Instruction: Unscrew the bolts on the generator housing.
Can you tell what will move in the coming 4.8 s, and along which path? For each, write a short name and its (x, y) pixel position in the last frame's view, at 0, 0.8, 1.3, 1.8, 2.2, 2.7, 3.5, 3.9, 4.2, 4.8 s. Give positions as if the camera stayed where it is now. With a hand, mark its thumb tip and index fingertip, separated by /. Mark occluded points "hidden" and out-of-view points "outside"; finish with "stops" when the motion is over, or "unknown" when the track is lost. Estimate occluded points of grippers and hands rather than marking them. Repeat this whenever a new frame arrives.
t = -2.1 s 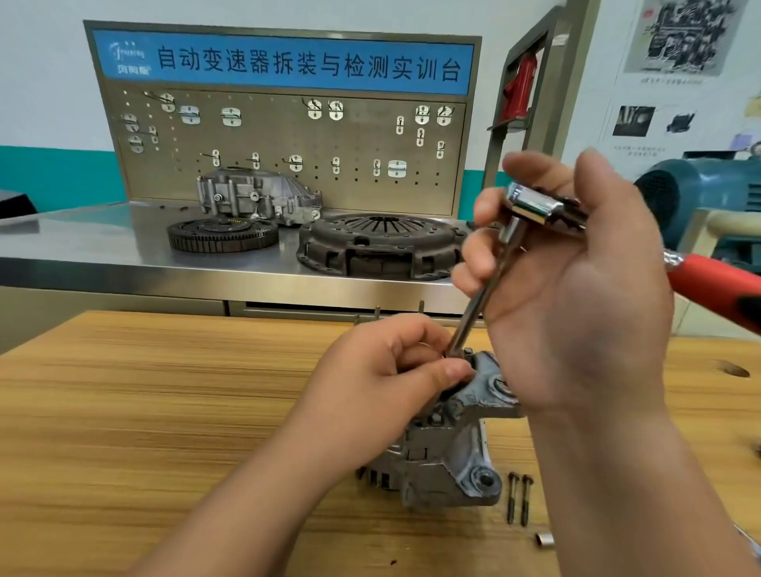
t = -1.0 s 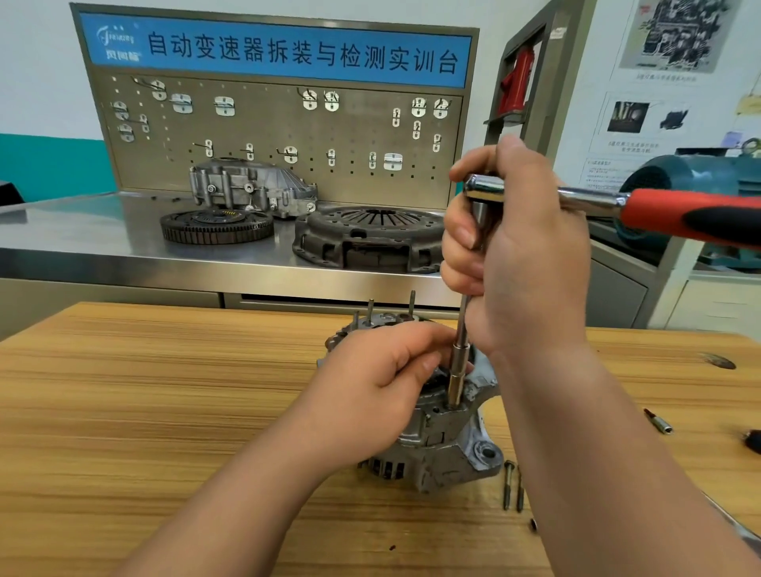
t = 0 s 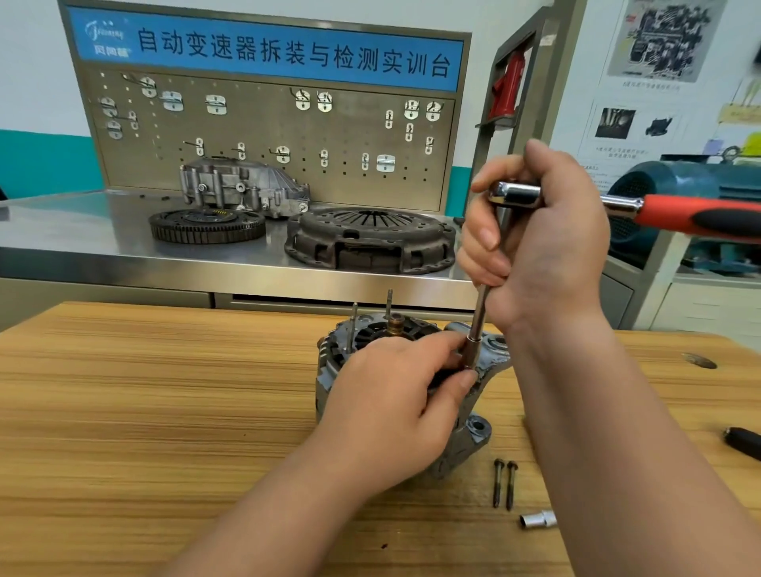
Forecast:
red-handled ratchet wrench with extension and socket: (529, 196) (527, 193) (532, 194) (497, 194) (501, 193) (505, 195) (557, 202) (522, 195) (567, 204) (534, 198)
left hand: (475, 369)/(479, 336) (455, 375)/(453, 366) (482, 391)/(455, 363) (466, 386)/(447, 358) (467, 357)/(472, 347) (471, 355)/(476, 351) (464, 360)/(475, 376) (471, 366)/(476, 377) (474, 362)/(479, 373) (480, 366)/(487, 364)
right hand: (515, 148)/(476, 185) (497, 166)/(490, 204) (496, 177)/(510, 209) (456, 170)/(460, 212) (533, 163)/(458, 182) (517, 173)/(449, 156) (509, 175)/(506, 121) (535, 169)/(484, 134) (525, 174)/(499, 129) (549, 176)/(480, 143)

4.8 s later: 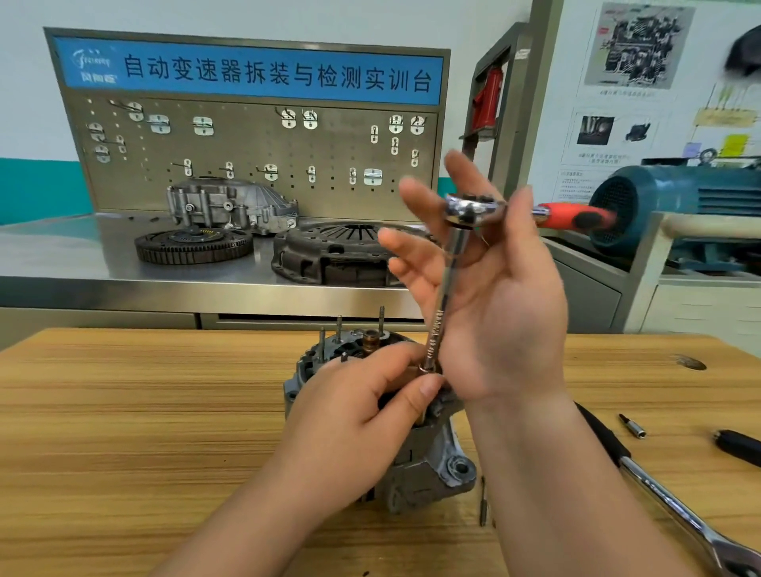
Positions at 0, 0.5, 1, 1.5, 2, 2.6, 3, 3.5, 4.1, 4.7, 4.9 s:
red-handled ratchet wrench with extension and socket: (490, 212) (526, 217) (533, 219) (501, 215) (533, 215) (488, 209) (491, 211) (528, 213) (498, 210) (523, 207) (503, 218)
left hand: (447, 383)/(456, 380) (451, 379)/(454, 380) (440, 380)/(454, 383) (457, 379)/(450, 399) (449, 378)/(460, 378) (439, 379)/(455, 370) (462, 378)/(447, 363) (449, 380)/(434, 380) (447, 378)/(451, 361) (439, 375)/(444, 380) (447, 377)/(439, 377)
right hand: (503, 190)/(434, 160) (484, 192)/(444, 148) (493, 192)/(452, 157) (526, 179)/(437, 160) (500, 176)/(445, 134) (505, 182)/(428, 157) (517, 179)/(444, 138) (497, 176)/(431, 139) (517, 181)/(443, 148) (490, 174)/(446, 131) (450, 176)/(447, 100)

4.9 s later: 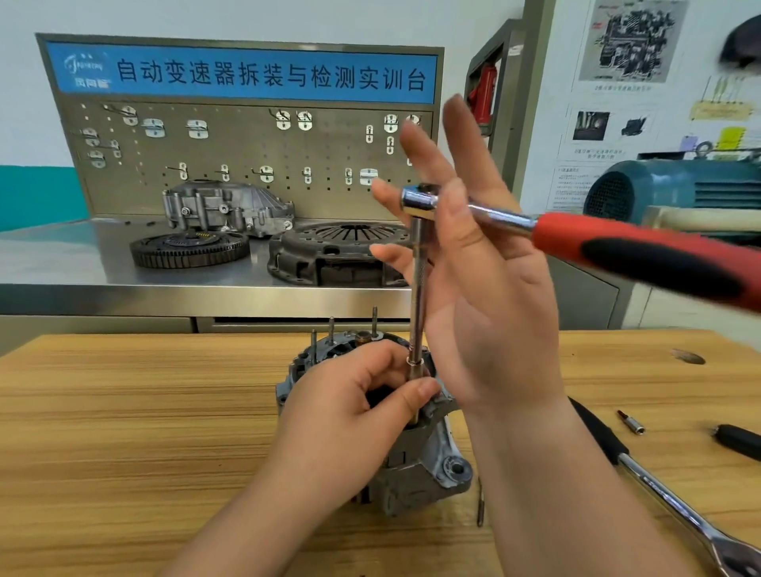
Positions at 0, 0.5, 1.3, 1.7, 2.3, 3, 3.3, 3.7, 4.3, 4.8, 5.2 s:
red-handled ratchet wrench with extension and socket: (490, 215) (496, 214) (499, 204) (483, 203) (508, 201) (512, 209) (507, 199) (479, 201) (502, 196) (511, 198) (475, 200)
left hand: (438, 378)/(431, 378) (437, 373)/(437, 373) (437, 374)/(445, 389) (434, 376)/(451, 369) (433, 376)/(438, 399) (439, 374)/(439, 377) (436, 365)/(443, 373) (437, 372)/(448, 359) (432, 371)/(444, 371) stops
right hand: (433, 174)/(429, 97) (445, 181)/(414, 127) (448, 181)/(427, 130) (502, 177)/(421, 164) (463, 175)/(428, 140) (467, 177)/(436, 131) (461, 177)/(426, 133) (493, 177)/(408, 164) (458, 180)/(416, 138) (471, 175)/(427, 136) (496, 176)/(418, 150)

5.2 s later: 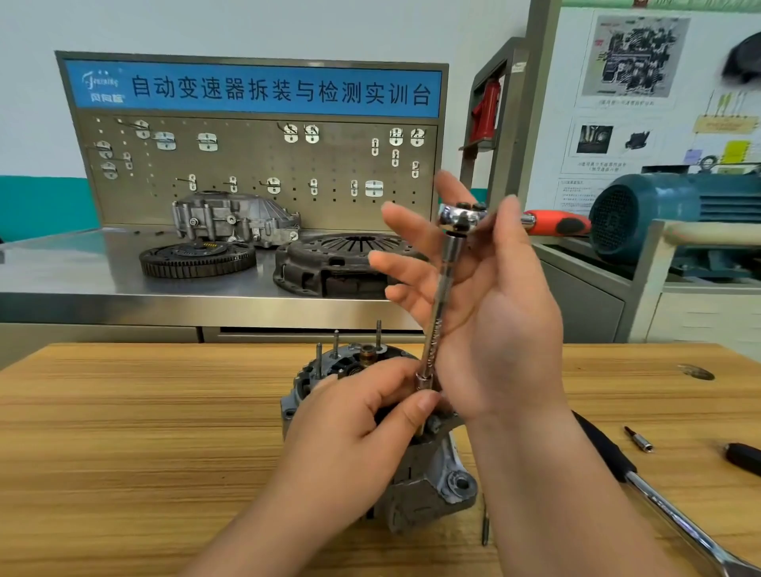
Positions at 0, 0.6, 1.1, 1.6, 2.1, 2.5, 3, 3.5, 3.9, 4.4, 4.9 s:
red-handled ratchet wrench with extension and socket: (479, 220) (499, 215) (507, 221) (503, 218) (502, 216) (478, 217) (481, 217) (483, 220) (515, 229) (520, 225) (530, 226)
left hand: (441, 389)/(444, 383) (442, 394)/(444, 376) (437, 390)/(445, 372) (438, 378)/(436, 400) (439, 385)/(443, 375) (442, 390)/(451, 368) (444, 391)/(449, 368) (448, 395)/(452, 376) (452, 386)/(442, 382) (457, 387)/(446, 377) (448, 391)/(447, 372)
right hand: (499, 198)/(423, 171) (460, 195)/(430, 155) (461, 201)/(446, 149) (457, 203)/(437, 154) (457, 201)/(439, 145) (496, 198)/(433, 167) (496, 197)/(436, 175) (496, 195)/(435, 161) (469, 202)/(443, 148) (475, 193)/(443, 149) (495, 192)/(437, 156)

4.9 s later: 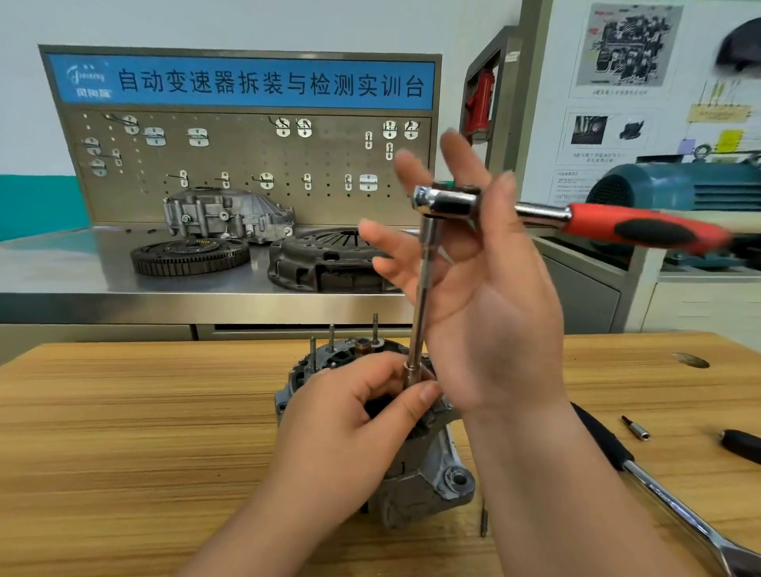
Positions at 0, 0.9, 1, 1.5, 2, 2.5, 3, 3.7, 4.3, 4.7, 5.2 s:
red-handled ratchet wrench with extension and socket: (526, 212) (495, 214) (505, 208) (492, 211) (481, 209) (489, 208) (482, 208) (472, 198) (521, 204) (521, 201) (513, 202)
left hand: (444, 383)/(443, 364) (437, 392)/(431, 387) (436, 389)/(428, 384) (432, 377)/(437, 377) (434, 379)/(433, 378) (437, 372)/(435, 367) (437, 382)/(431, 376) (441, 374)/(442, 356) (445, 382)/(440, 358) (439, 380)/(443, 354) (440, 373)/(433, 383)
right hand: (489, 176)/(429, 140) (435, 191)/(437, 130) (458, 182)/(438, 125) (442, 175)/(424, 109) (426, 180)/(412, 111) (443, 189)/(433, 124) (431, 186)/(422, 125) (487, 176)/(418, 167) (487, 176)/(428, 155) (487, 169)/(419, 152) (476, 171)/(428, 147)

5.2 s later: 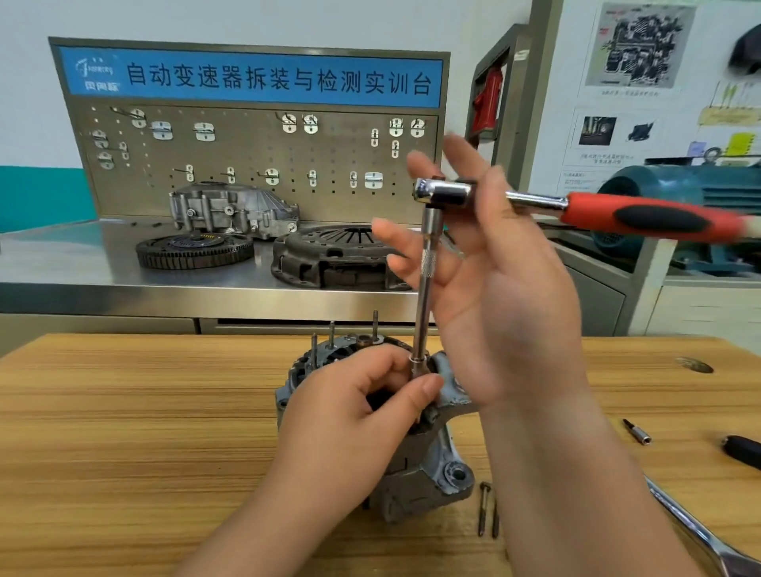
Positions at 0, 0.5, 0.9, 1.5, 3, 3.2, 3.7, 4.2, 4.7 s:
red-handled ratchet wrench with extension and socket: (518, 200) (507, 199) (492, 202) (514, 200) (504, 203) (482, 195) (475, 194) (476, 194) (516, 200)
left hand: (441, 371)/(434, 380) (441, 370)/(440, 378) (435, 382)/(436, 379) (435, 379)/(442, 391) (440, 380)/(439, 379) (442, 379)/(451, 353) (432, 375)/(440, 358) (428, 372)/(443, 366) (433, 360)/(439, 376)
right hand: (482, 168)/(433, 142) (464, 176)/(445, 127) (442, 184)/(439, 128) (471, 174)/(446, 122) (461, 180)/(454, 120) (498, 181)/(424, 160) (487, 179)/(422, 161) (491, 172)/(413, 166) (475, 172)/(436, 141)

